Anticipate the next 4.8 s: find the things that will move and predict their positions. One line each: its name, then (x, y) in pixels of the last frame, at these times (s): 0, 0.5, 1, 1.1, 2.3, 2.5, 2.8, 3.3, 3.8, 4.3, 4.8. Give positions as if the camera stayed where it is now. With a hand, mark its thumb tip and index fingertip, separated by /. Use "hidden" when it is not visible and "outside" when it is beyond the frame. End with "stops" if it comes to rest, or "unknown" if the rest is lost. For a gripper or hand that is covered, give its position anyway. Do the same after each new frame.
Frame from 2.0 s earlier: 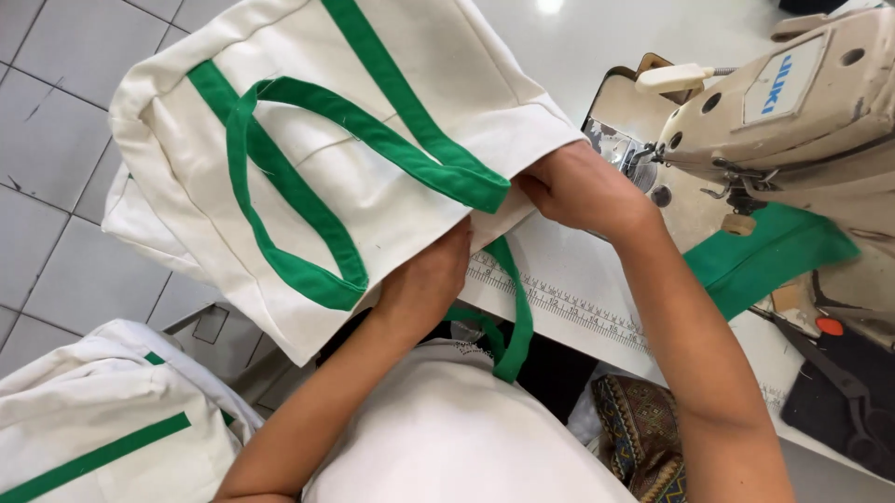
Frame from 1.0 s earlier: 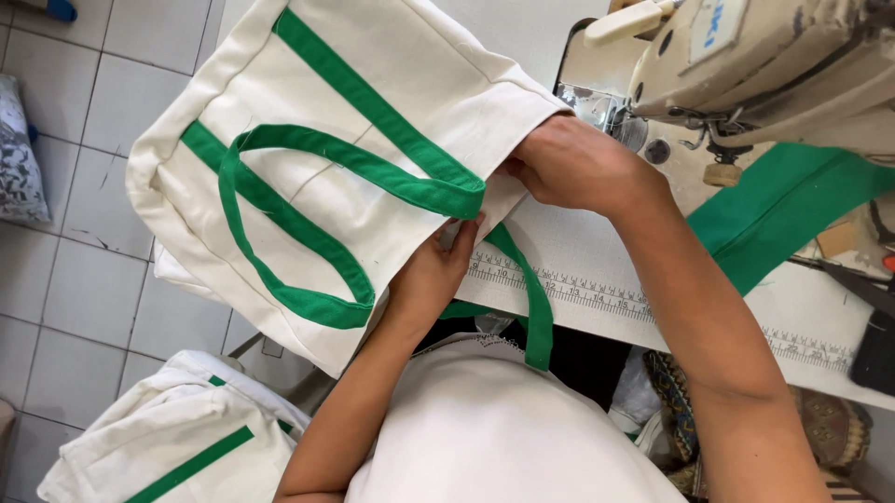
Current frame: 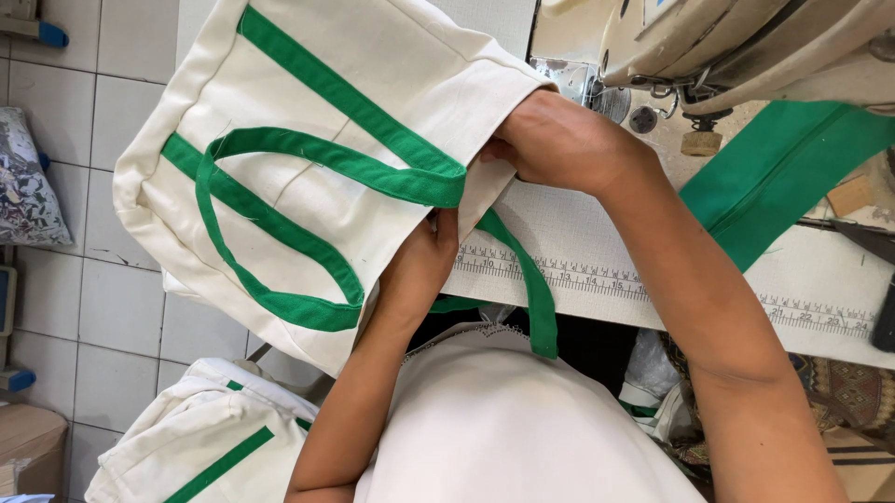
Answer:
white tote bag with green handles: (324, 170) (331, 168) (334, 169) (335, 168) (337, 167) (347, 163) (339, 149) (358, 251) (366, 214) (373, 192) (367, 204)
left hand: (439, 196)/(433, 203) (460, 191)/(444, 194) (445, 203)/(442, 196) (443, 202)/(437, 194) (453, 218)/(467, 199) (428, 207)/(444, 179) (486, 103)/(508, 90) (476, 132)/(468, 98) (606, 125)/(584, 82) (596, 133)/(581, 141) (544, 102)/(556, 87)
right hand: (492, 145)/(483, 134) (514, 147)/(501, 143) (515, 138)/(521, 153) (514, 136)/(520, 152) (484, 232)/(483, 185) (467, 245)/(476, 186) (479, 257)/(471, 197) (484, 237)/(478, 203) (486, 247)/(485, 212) (490, 235)/(490, 208) (487, 243)/(486, 209)

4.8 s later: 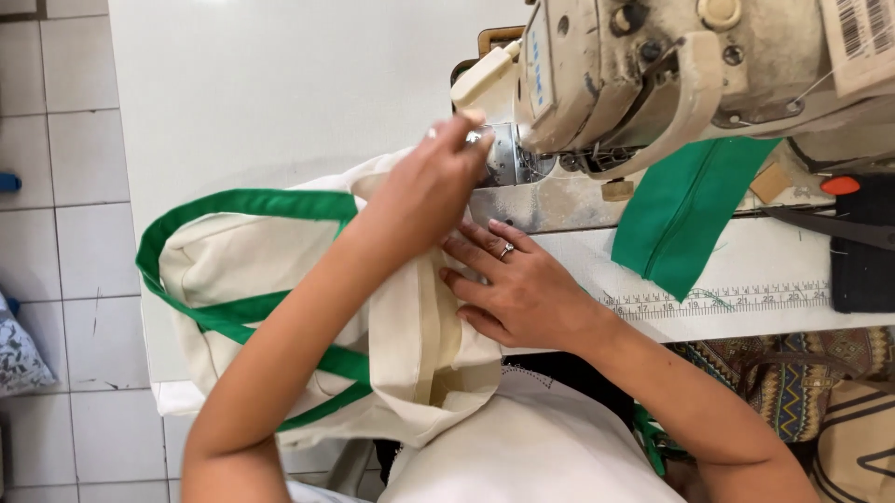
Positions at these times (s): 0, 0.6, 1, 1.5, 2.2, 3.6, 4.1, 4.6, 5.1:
white tote bag with green handles: (336, 300) (329, 310) (328, 314) (321, 311) (323, 301) (326, 292) (327, 296) (326, 304) (326, 304)
green fabric zipper strip: (703, 221) (703, 221) (703, 221) (703, 221) (703, 221) (703, 221) (703, 221) (709, 214) (814, 373)
green fabric zipper strip: (661, 205) (661, 205) (661, 205) (661, 205) (661, 205) (661, 205) (661, 205) (662, 194) (751, 349)
left hand: (476, 168)/(483, 153) (434, 214)/(449, 206) (429, 211)/(438, 220) (437, 215)/(437, 221) (456, 284)/(444, 209) (449, 276)/(448, 217) (464, 269)/(448, 224) (571, 352)/(575, 310) (754, 278)/(759, 273)
right hand: (456, 309)/(447, 278) (457, 314)/(449, 281) (451, 313)/(445, 281) (451, 314)/(437, 283) (471, 355)/(454, 299) (501, 355)/(474, 341) (758, 206)/(771, 195) (764, 112)/(782, 139) (782, 296)/(803, 270)

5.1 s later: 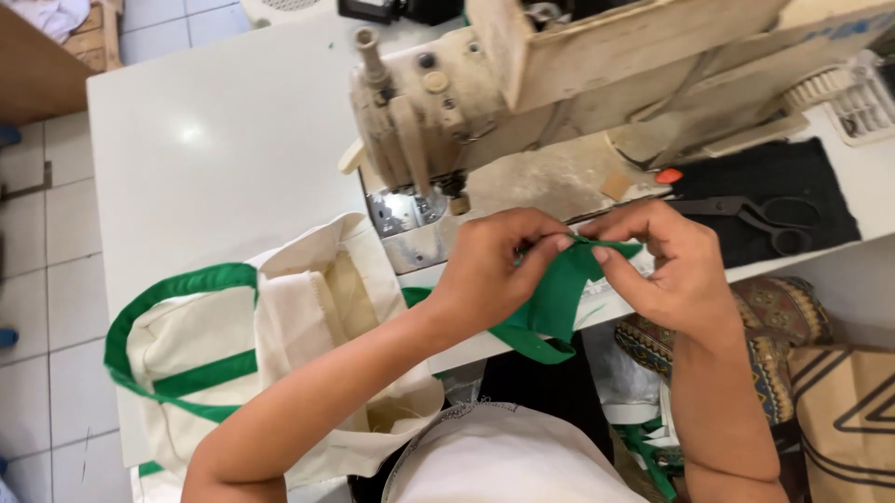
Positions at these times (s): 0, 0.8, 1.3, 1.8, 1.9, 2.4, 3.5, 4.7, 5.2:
green fabric zipper strip: (571, 286) (664, 338) (622, 379) (582, 417) (532, 395) (376, 368) (399, 366) (385, 366) (381, 359)
green fabric zipper strip: (545, 286) (617, 351) (603, 214) (603, 198) stops
left hand: (562, 244)/(566, 240) (658, 269)/(657, 282) (532, 141)/(531, 150) (542, 322)/(544, 293) (496, 319)/(494, 296) (303, 312)/(296, 299) (364, 342)/(362, 312) (358, 326)/(359, 312) (363, 281)/(370, 282)
right hand: (591, 254)/(593, 231) (679, 262)/(681, 275) (763, 270)/(762, 270) (563, 295)/(555, 265) (517, 313)/(513, 273) (398, 404)/(393, 390) (379, 304)/(379, 307) (383, 299)/(365, 302) (381, 316)/(371, 326)

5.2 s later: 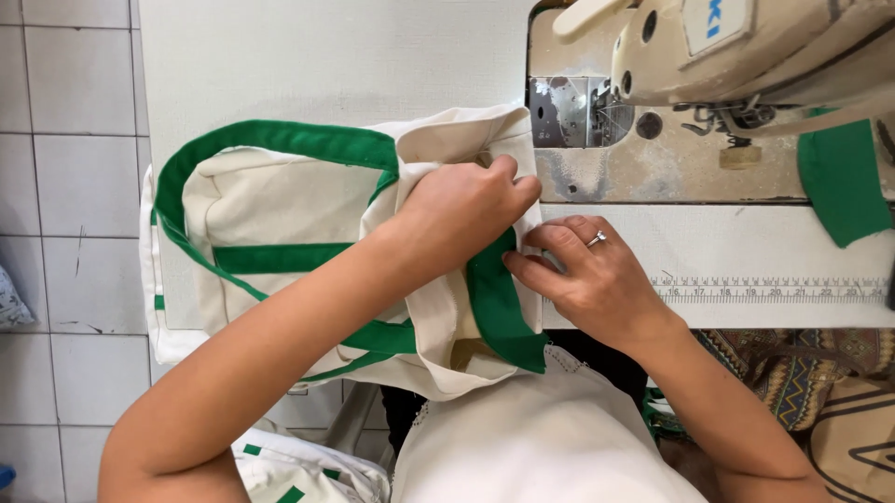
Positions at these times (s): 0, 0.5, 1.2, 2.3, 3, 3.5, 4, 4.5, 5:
left hand: (492, 191)/(506, 196) (501, 202)/(504, 210) (467, 259)/(482, 231) (477, 249)/(492, 226) (468, 270)/(498, 255) (488, 282)/(492, 249) (482, 297)/(500, 246) (485, 293)/(485, 248) (475, 269)/(497, 243)
right hand: (524, 250)/(506, 257) (514, 252)/(506, 264) (511, 258)/(498, 253) (516, 262)/(497, 251) (532, 266)/(510, 273) (531, 251)/(520, 267) (523, 268)/(531, 282) (514, 268)/(516, 251) (509, 281)/(498, 242)

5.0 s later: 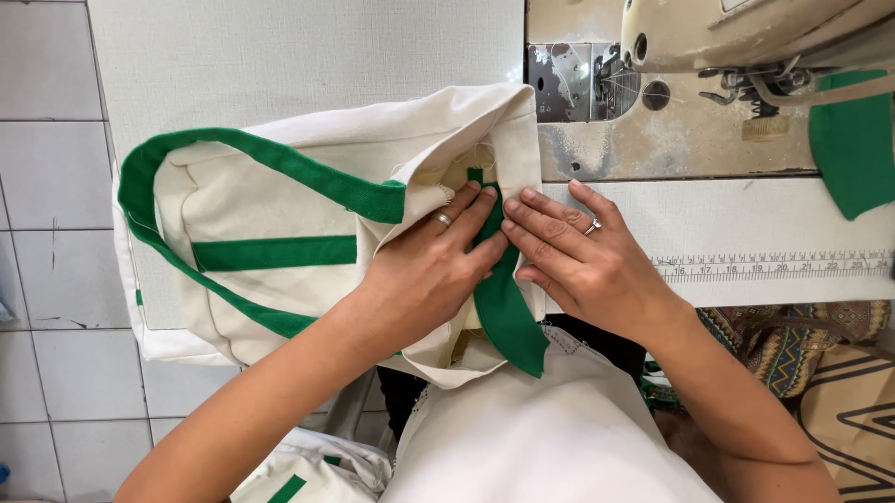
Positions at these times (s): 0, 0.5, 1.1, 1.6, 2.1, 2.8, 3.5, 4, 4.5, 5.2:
white tote bag with green handles: (352, 240) (358, 242) (360, 239) (357, 235) (356, 231) (359, 231) (358, 229) (370, 220) (439, 187) (445, 187)
green fabric zipper strip: (501, 291) (498, 289) (501, 289) (499, 279) (499, 272) (500, 276) (500, 270) (506, 270) (588, 215) (595, 214)
left hand: (478, 254)/(501, 225) (476, 248)/(499, 222) (479, 250)/(499, 235) (485, 200)/(508, 171) (483, 182)/(483, 198) (475, 202)/(478, 215) (496, 187)/(497, 175) (513, 183)/(510, 165) (585, 103)/(602, 52) (596, 104)/(601, 49)
right hand: (515, 265)/(503, 225) (507, 274)/(499, 219) (513, 272)/(505, 219) (511, 267)/(502, 218) (510, 270)/(503, 215) (509, 267)/(504, 212) (508, 265)/(504, 213) (522, 250)/(514, 203) (600, 180)/(596, 118) (614, 175)/(602, 115)

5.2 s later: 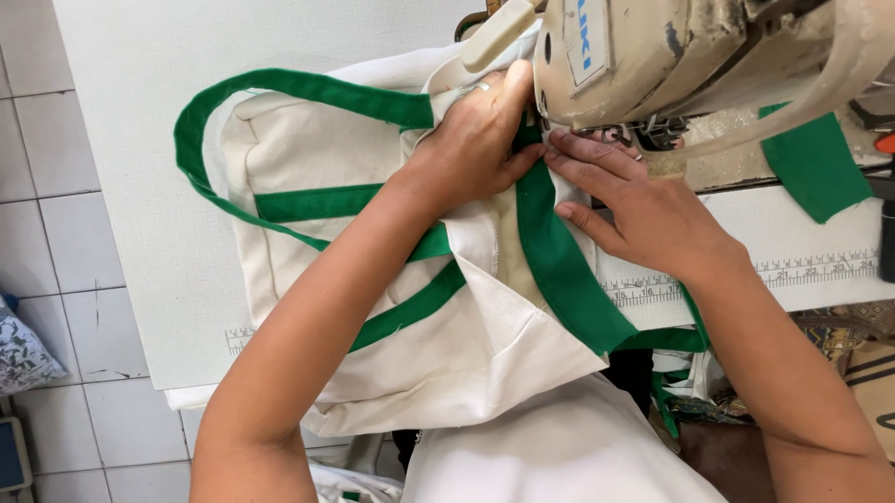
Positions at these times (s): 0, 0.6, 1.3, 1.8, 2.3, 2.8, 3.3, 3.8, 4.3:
left hand: (539, 144)/(530, 98) (541, 223)/(533, 217) (532, 248)/(538, 230) (528, 287)/(554, 251) (521, 284)/(553, 252) (522, 263)/(544, 228) (518, 263)/(549, 223) (529, 267)/(557, 203) (523, 270)/(556, 206)
right hand: (563, 211)/(545, 155) (591, 194)/(568, 161) (604, 220)/(576, 225) (611, 215)/(583, 220) (595, 223)/(562, 235) (601, 220)/(564, 230) (586, 227)/(569, 237) (584, 247)/(569, 233) (577, 171)/(572, 139)

